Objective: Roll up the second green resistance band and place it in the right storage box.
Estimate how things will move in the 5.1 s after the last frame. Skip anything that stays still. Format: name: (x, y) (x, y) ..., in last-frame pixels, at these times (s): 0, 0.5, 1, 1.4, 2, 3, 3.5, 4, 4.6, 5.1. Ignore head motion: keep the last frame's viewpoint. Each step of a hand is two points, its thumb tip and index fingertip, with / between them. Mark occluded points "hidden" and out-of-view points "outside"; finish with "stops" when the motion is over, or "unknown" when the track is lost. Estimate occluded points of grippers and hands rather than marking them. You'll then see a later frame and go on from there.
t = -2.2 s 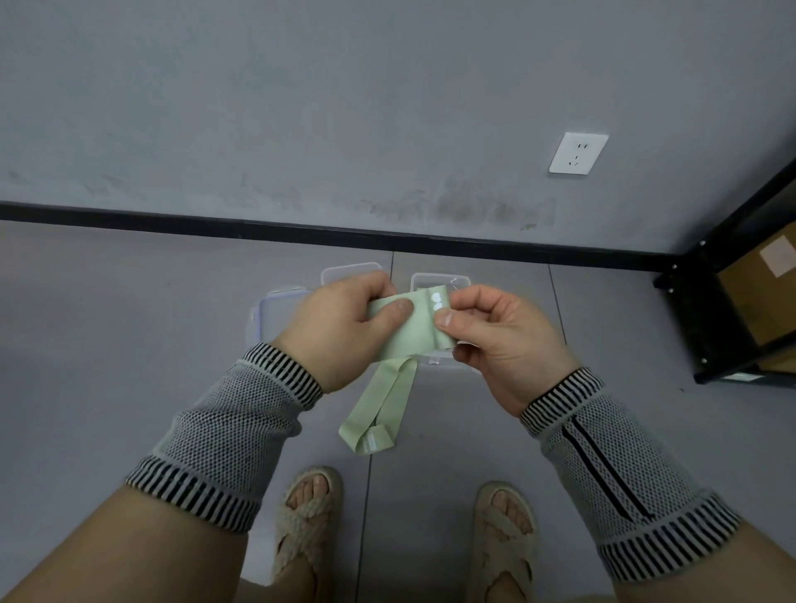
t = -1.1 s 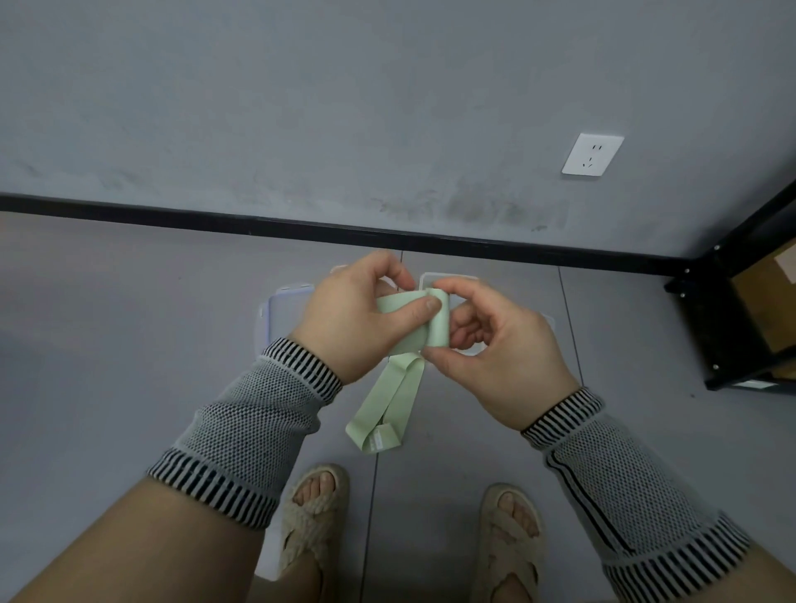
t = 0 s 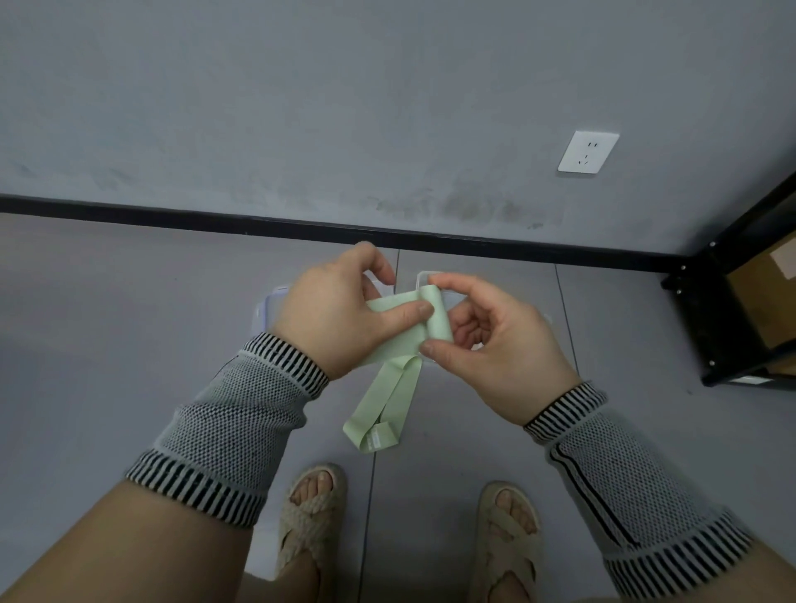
green resistance band: (414, 322) (411, 321) (406, 312) (407, 319) (418, 309) (411, 328) (424, 312) (426, 306) (419, 310) (421, 311)
left hand: (429, 303)/(390, 285) (424, 301)/(412, 291) (418, 296)/(405, 287) (412, 309)/(398, 293) (429, 299)/(415, 287) (425, 312)/(415, 292) (415, 300)/(412, 278) (443, 295)/(436, 288) (431, 297)/(418, 286) (418, 296)/(422, 290)
right hand: (418, 347)/(423, 279) (413, 344)/(414, 276) (428, 323)/(428, 264) (440, 317)/(435, 266) (416, 326)/(427, 267) (435, 321)/(428, 284) (453, 304)/(453, 272) (420, 310)/(449, 285) (427, 342)/(434, 263) (439, 315)/(443, 265)

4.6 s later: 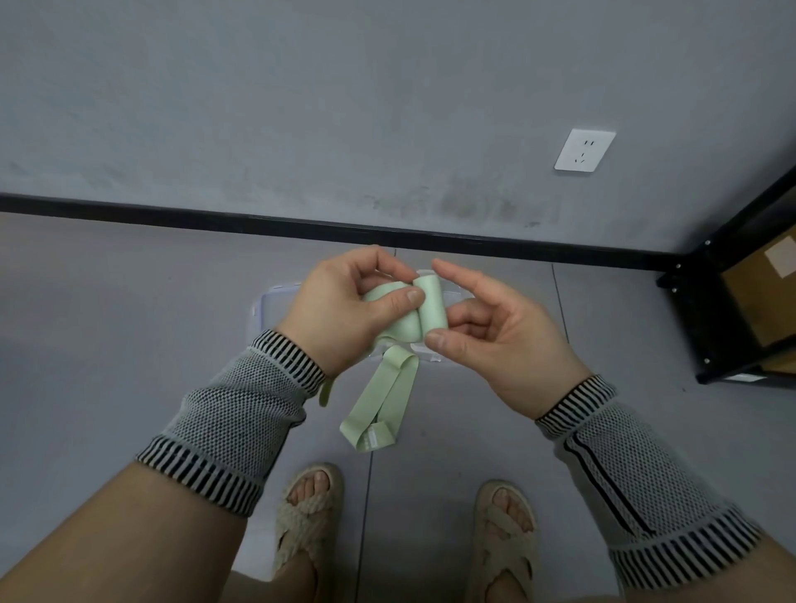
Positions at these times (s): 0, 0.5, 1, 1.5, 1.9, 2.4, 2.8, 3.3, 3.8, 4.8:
left hand: (426, 296)/(414, 284) (413, 295)/(417, 289) (426, 294)/(413, 288) (427, 291)/(411, 285) (410, 301)/(418, 287) (422, 291)/(431, 280) (418, 284)/(414, 285) (405, 293)/(419, 284) (420, 289)/(436, 284) (413, 291)/(431, 272)
right hand: (422, 341)/(429, 262) (434, 314)/(438, 263) (421, 326)/(422, 274) (433, 307)/(430, 273) (437, 304)/(432, 284) (429, 307)/(438, 282) (409, 313)/(429, 287) (442, 305)/(436, 279) (424, 310)/(443, 278) (434, 304)/(431, 273)

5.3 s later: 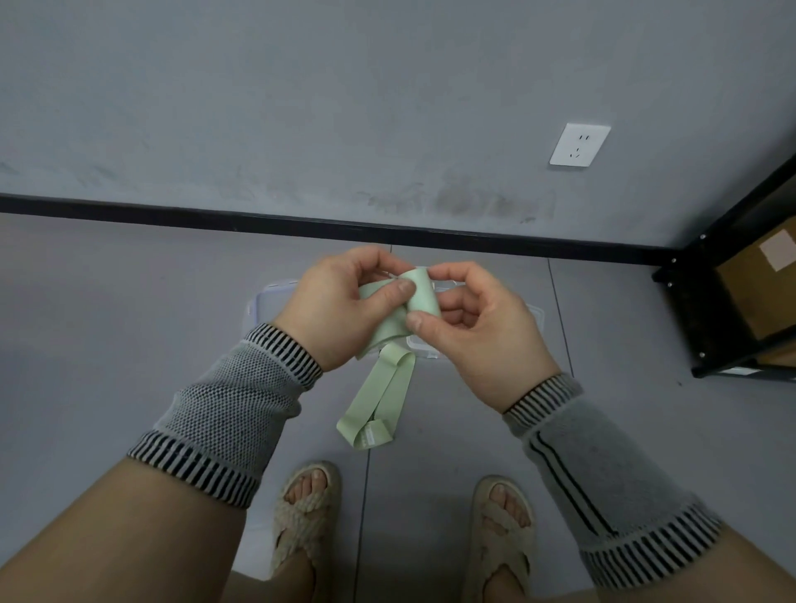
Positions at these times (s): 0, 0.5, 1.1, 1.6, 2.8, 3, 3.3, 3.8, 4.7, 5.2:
green resistance band: (404, 302) (407, 304) (405, 292) (407, 291) (414, 290) (410, 292) (415, 292) (416, 297) (424, 304) (418, 298)
left hand: (414, 284)/(415, 280) (405, 283)/(387, 264) (399, 287)/(398, 246) (393, 281)/(391, 246) (404, 272)/(407, 248) (399, 269)/(406, 253) (404, 271)/(412, 259) (423, 288)/(410, 265) (412, 299)/(416, 274) (425, 296)/(412, 269)
right hand: (403, 319)/(420, 270) (428, 304)/(431, 266) (435, 297)/(436, 261) (438, 298)/(436, 261) (434, 291)/(448, 262) (430, 293)/(443, 262) (430, 292)/(445, 263) (401, 322)/(426, 260) (410, 339)/(424, 274) (418, 320)/(438, 243)

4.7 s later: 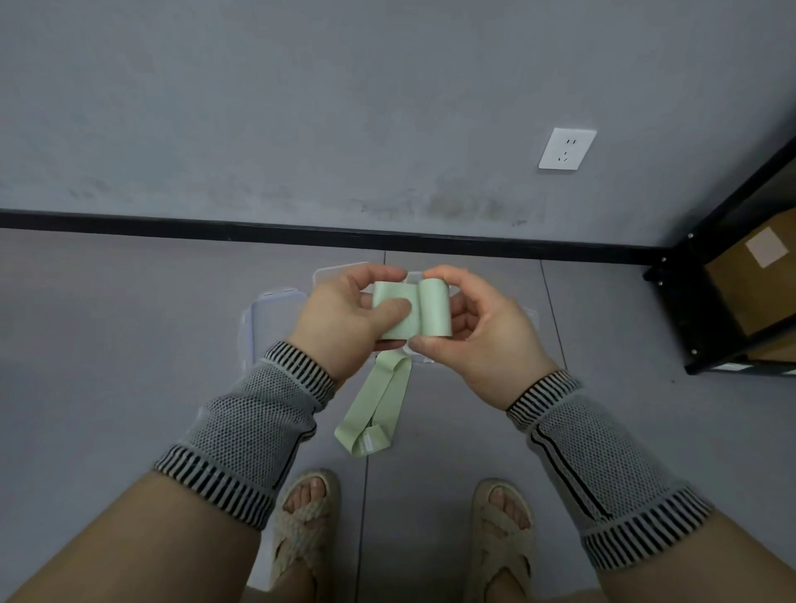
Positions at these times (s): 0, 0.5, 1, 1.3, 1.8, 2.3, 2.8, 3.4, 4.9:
green resistance band: (417, 308) (411, 302) (420, 300) (422, 293) (424, 296) (421, 292) (426, 293) (429, 299) (430, 282)
left hand: (405, 304)/(409, 279) (418, 300)/(405, 274) (420, 298)/(407, 282) (390, 281)/(386, 269) (413, 290)/(404, 269) (420, 292)/(402, 270) (402, 292)/(398, 276) (418, 290)/(409, 276) (411, 290)/(414, 273)
right hand: (404, 343)/(417, 279) (412, 325)/(429, 249) (422, 322)/(431, 269) (435, 316)/(438, 264) (409, 320)/(431, 267) (411, 318)/(425, 251) (429, 312)/(434, 260) (410, 324)/(418, 259) (440, 293)/(446, 271)

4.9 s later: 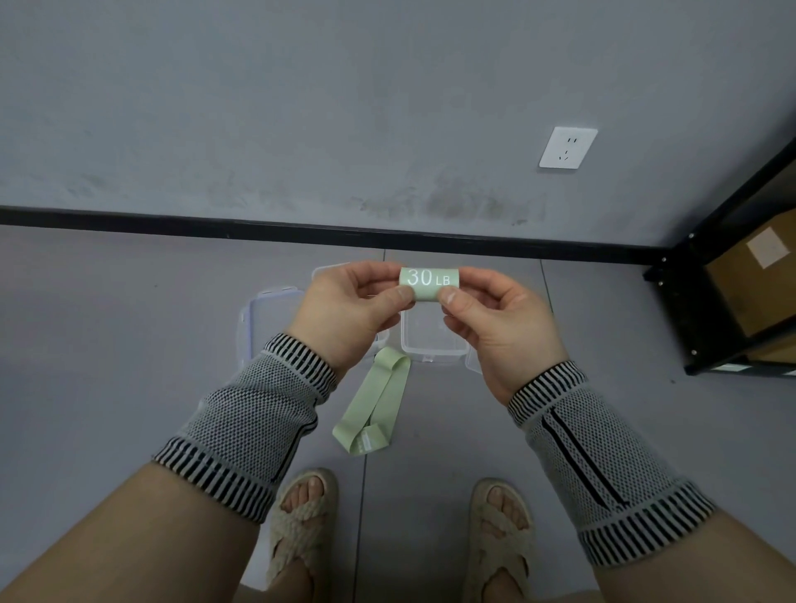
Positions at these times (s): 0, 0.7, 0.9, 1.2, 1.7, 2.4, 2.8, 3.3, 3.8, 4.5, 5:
green resistance band: (429, 282) (436, 276) (444, 276) (454, 276) (435, 271) (428, 309) (422, 301) stops
left hand: (409, 290)/(413, 273) (423, 286)/(415, 271) (431, 283)/(424, 268) (444, 285)/(433, 270) (429, 277)/(420, 267) (410, 313)/(410, 291) (412, 311)/(407, 282) stops
right hand: (439, 293)/(446, 271) (450, 283)/(453, 265) (457, 279)/(469, 263) (468, 278)/(477, 256) (446, 272)/(453, 262) (432, 309)/(435, 307) (425, 298)/(427, 303) (422, 296)/(424, 300) (423, 296)/(424, 305) (412, 299)/(421, 310) (417, 300)/(426, 294)

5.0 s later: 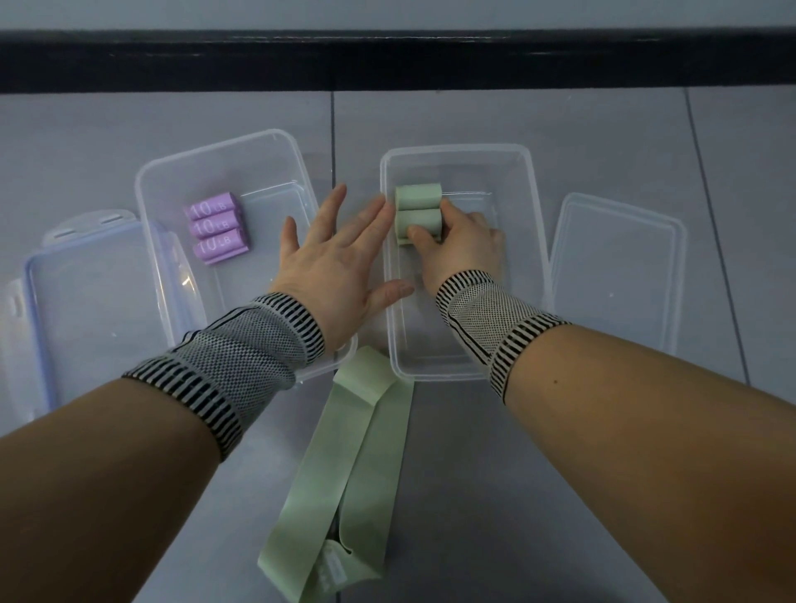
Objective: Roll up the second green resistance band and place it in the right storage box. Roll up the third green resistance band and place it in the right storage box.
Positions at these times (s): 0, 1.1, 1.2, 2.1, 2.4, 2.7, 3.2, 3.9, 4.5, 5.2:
green resistance band: (341, 474) (341, 474) (341, 474) (341, 474) (340, 464) (369, 483) (376, 512) (377, 480) (391, 438) (397, 458)
left hand: (413, 278)/(391, 193) (411, 272)/(388, 189) (416, 286)/(393, 201) (284, 556)/(283, 475) (283, 500)/(284, 428) (290, 529)/(291, 452) (329, 562)/(325, 475) (294, 519)/(292, 524) (312, 512)/(296, 491) (363, 470)/(362, 463)
right hand: (415, 221)/(433, 201) (411, 237)/(454, 179) (404, 252)/(443, 187) (375, 511)/(375, 455) (354, 443)/(361, 393) (433, 469)/(432, 430) (407, 528)/(398, 492) (400, 505)/(396, 449) (451, 479)/(447, 438) (456, 474)/(437, 433)

